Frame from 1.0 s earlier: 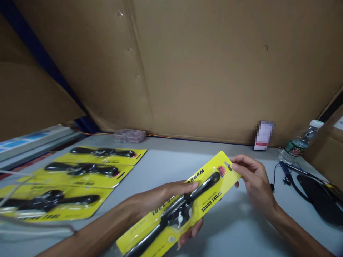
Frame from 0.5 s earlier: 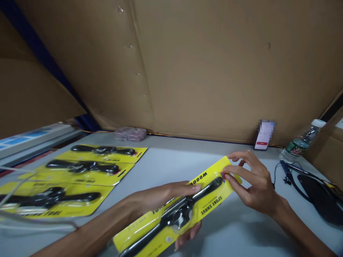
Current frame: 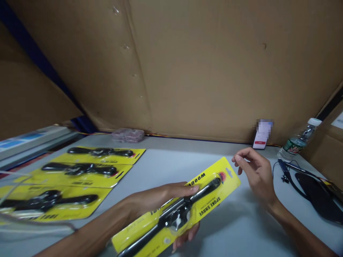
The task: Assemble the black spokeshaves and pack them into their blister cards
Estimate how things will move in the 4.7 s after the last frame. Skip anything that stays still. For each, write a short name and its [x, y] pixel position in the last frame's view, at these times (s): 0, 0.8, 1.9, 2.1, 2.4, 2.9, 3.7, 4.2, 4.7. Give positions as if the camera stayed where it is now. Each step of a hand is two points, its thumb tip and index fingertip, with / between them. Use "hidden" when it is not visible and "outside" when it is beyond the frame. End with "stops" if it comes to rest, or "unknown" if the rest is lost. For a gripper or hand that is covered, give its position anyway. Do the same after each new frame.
black spokeshave: [176, 213] [177, 211] [178, 207] [178, 209] [178, 209] [181, 186] hidden hidden hidden
yellow backing card: [178, 212] [177, 210] [177, 208] [177, 209] [177, 209] [186, 184] [186, 185] [184, 186] [181, 186]
clear plastic blister: [176, 215] [177, 213] [178, 209] [178, 210] [178, 211] [184, 187] hidden hidden hidden
left hand: [198, 186]/[205, 214] [200, 184]/[204, 212] [202, 180]/[206, 207] [203, 181]/[206, 206] [201, 181]/[205, 209] [197, 187]/[200, 184] [191, 192]/[203, 164] [202, 197]/[201, 167] [202, 195]/[200, 166]
right hand: [235, 155]/[235, 162] [227, 168]/[222, 169] [226, 164]/[225, 170] [224, 163]/[225, 171] [224, 163]/[224, 171] [237, 163]/[230, 158] [223, 177]/[228, 182] [226, 174]/[222, 171] [226, 173]/[220, 172]

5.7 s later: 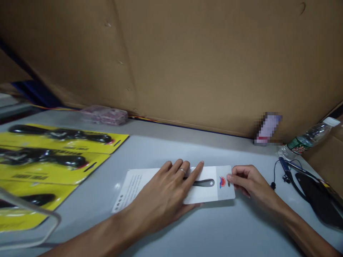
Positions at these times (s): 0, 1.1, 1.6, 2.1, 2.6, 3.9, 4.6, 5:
black spokeshave: hidden hidden [175, 150] [181, 147] [186, 148] [197, 177] stops
yellow backing card: [178, 187] [210, 161] [216, 155] [252, 154] hidden [217, 148] [222, 148] [214, 153]
clear plastic blister: hidden hidden [170, 149] [183, 145] [188, 148] [199, 177] [199, 135] [211, 151]
left hand: [199, 198]/[203, 164] [178, 151]/[169, 156] [161, 140]/[155, 147] [157, 137]/[154, 138] [163, 138]/[160, 126] [199, 190]/[202, 168] [166, 141]/[184, 127] [200, 156]/[206, 140]
right hand: [224, 174]/[233, 186] [240, 158]/[243, 165] [245, 155]/[249, 162] [279, 148]/[282, 155] unknown

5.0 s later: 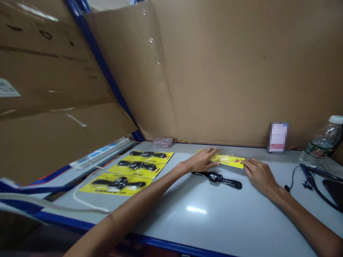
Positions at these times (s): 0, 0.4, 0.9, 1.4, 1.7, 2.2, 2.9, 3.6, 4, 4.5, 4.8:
black spokeshave: [215, 178] [215, 178] [215, 178] [215, 176] [216, 176] [241, 161] [244, 156] stops
yellow backing card: [228, 161] [220, 157] [201, 149] [198, 149] stops
clear plastic blister: [225, 159] [217, 156] [199, 149] [196, 148] stops
black spokeshave: [119, 183] [119, 183] [119, 183] [119, 183] [123, 187] [178, 195] [212, 179] [215, 185] [209, 177] [212, 165] [204, 160]
yellow backing card: [117, 186] [117, 186] [117, 186] [124, 184] [130, 189] [179, 196] [211, 179] [217, 185] [206, 175] [213, 163] [205, 156]
clear plastic blister: [119, 184] [119, 184] [119, 184] [121, 183] [125, 188] [178, 196] [212, 179] [215, 185] [209, 177] [212, 165] [204, 160]
left hand: [216, 163]/[220, 150] [216, 162]/[224, 151] [195, 154]/[206, 140] [107, 190]/[128, 172] [121, 191]/[131, 178] [175, 201]/[183, 185] [219, 188]/[215, 175] [220, 194]/[216, 174] [213, 182]/[215, 164] [205, 165]/[209, 149] [209, 161]/[209, 150]
right hand: [246, 165]/[242, 166] [245, 163]/[241, 161] [245, 162]/[243, 155] [224, 184]/[225, 173] [227, 180]/[226, 182] [257, 167]/[252, 168] [251, 162]/[249, 166] [239, 170]/[243, 175] [234, 172]/[237, 175] [228, 172]/[231, 183] [227, 184]/[218, 179]

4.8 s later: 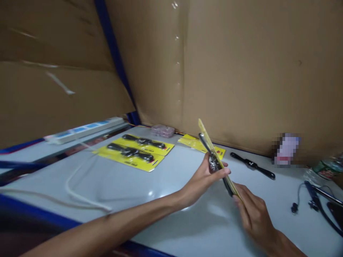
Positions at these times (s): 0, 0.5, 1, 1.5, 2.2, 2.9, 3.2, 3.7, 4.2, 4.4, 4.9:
black spokeshave: [215, 163] [217, 167] [208, 172] [208, 173] [208, 176] [211, 179] [206, 175] [203, 177] [209, 183] [213, 184] [216, 184]
yellow backing card: [217, 159] [225, 173] [212, 174] [211, 176] [210, 180] [214, 183] [236, 180] [287, 159] [266, 158] [265, 156] [246, 178]
clear plastic blister: [215, 163] [219, 170] [210, 173] [209, 174] [209, 178] [211, 181] [206, 178] [211, 182] [217, 187] [236, 192] [247, 162]
left hand: [228, 168]/[222, 152] [223, 183]/[235, 155] [210, 181]/[226, 161] [214, 184]/[228, 163] [223, 196]/[221, 176] [220, 183]/[218, 181] [213, 179]/[212, 179] [208, 196]/[215, 174] [203, 194]/[206, 181] [209, 195]/[220, 178] [209, 172]/[224, 160]
right hand: [240, 196]/[230, 189] [244, 183]/[239, 184] [247, 179]/[244, 183] [251, 180]/[249, 187] [247, 182]/[244, 185] [250, 182]/[251, 186] [268, 175]/[271, 179] [329, 161]/[327, 165] [293, 163]/[292, 166] [288, 163]/[290, 168] [264, 173]/[258, 176]

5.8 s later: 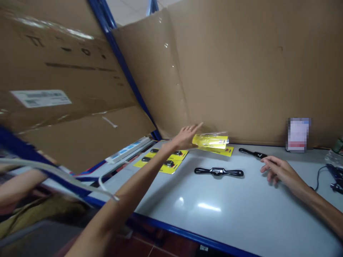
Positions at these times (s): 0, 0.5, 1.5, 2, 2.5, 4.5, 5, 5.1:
black spokeshave: [218, 172] [218, 171] [267, 158] [263, 160] stops
black spokeshave: [158, 161] [161, 162] [219, 172] [220, 174] [217, 173] [212, 176] [214, 181] [214, 181]
yellow backing card: [158, 163] [162, 164] [222, 174] [219, 177] [217, 175] hidden [270, 146] [270, 145]
clear plastic blister: [158, 162] [161, 163] [220, 173] [220, 175] [217, 174] [213, 180] [211, 167] [208, 149]
left hand: [198, 145]/[203, 125] [152, 171]/[163, 160] [223, 180]/[223, 171] [229, 185]/[222, 174] [229, 183]/[222, 173] [228, 194]/[225, 179] [221, 175]/[220, 159] [216, 161]/[217, 147]
right hand: [262, 159]/[262, 162] [237, 188]/[230, 171] [291, 166]/[284, 167] [260, 173]/[254, 176] [257, 170]/[255, 169] unknown

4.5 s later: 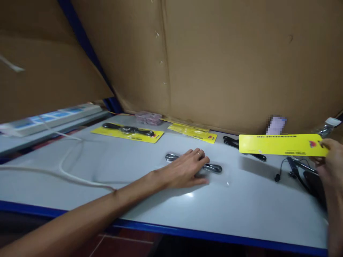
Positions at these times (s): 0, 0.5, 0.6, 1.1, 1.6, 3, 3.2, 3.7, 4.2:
black spokeshave: [193, 163] [195, 168] [195, 168] [195, 168] [195, 168] [195, 168] [195, 168] [217, 163] [238, 158]
yellow backing card: hidden [255, 139] [255, 138] [245, 143] [226, 127] [192, 129] [180, 142] stops
clear plastic blister: [196, 168] [196, 154] [194, 133] [178, 135] stops
spokeshave in yellow blister pack: [128, 131] [128, 131] [128, 131] [128, 131] [122, 129] [119, 147] [120, 152] [141, 164] [144, 174]
left hand: [208, 182]/[206, 166] [204, 163]/[205, 146] [200, 148]/[203, 133] [146, 132]/[153, 118] [154, 139]/[164, 124] [107, 154]/[124, 141] [108, 159]/[124, 146] [136, 175]/[144, 161] [155, 181]/[150, 168]

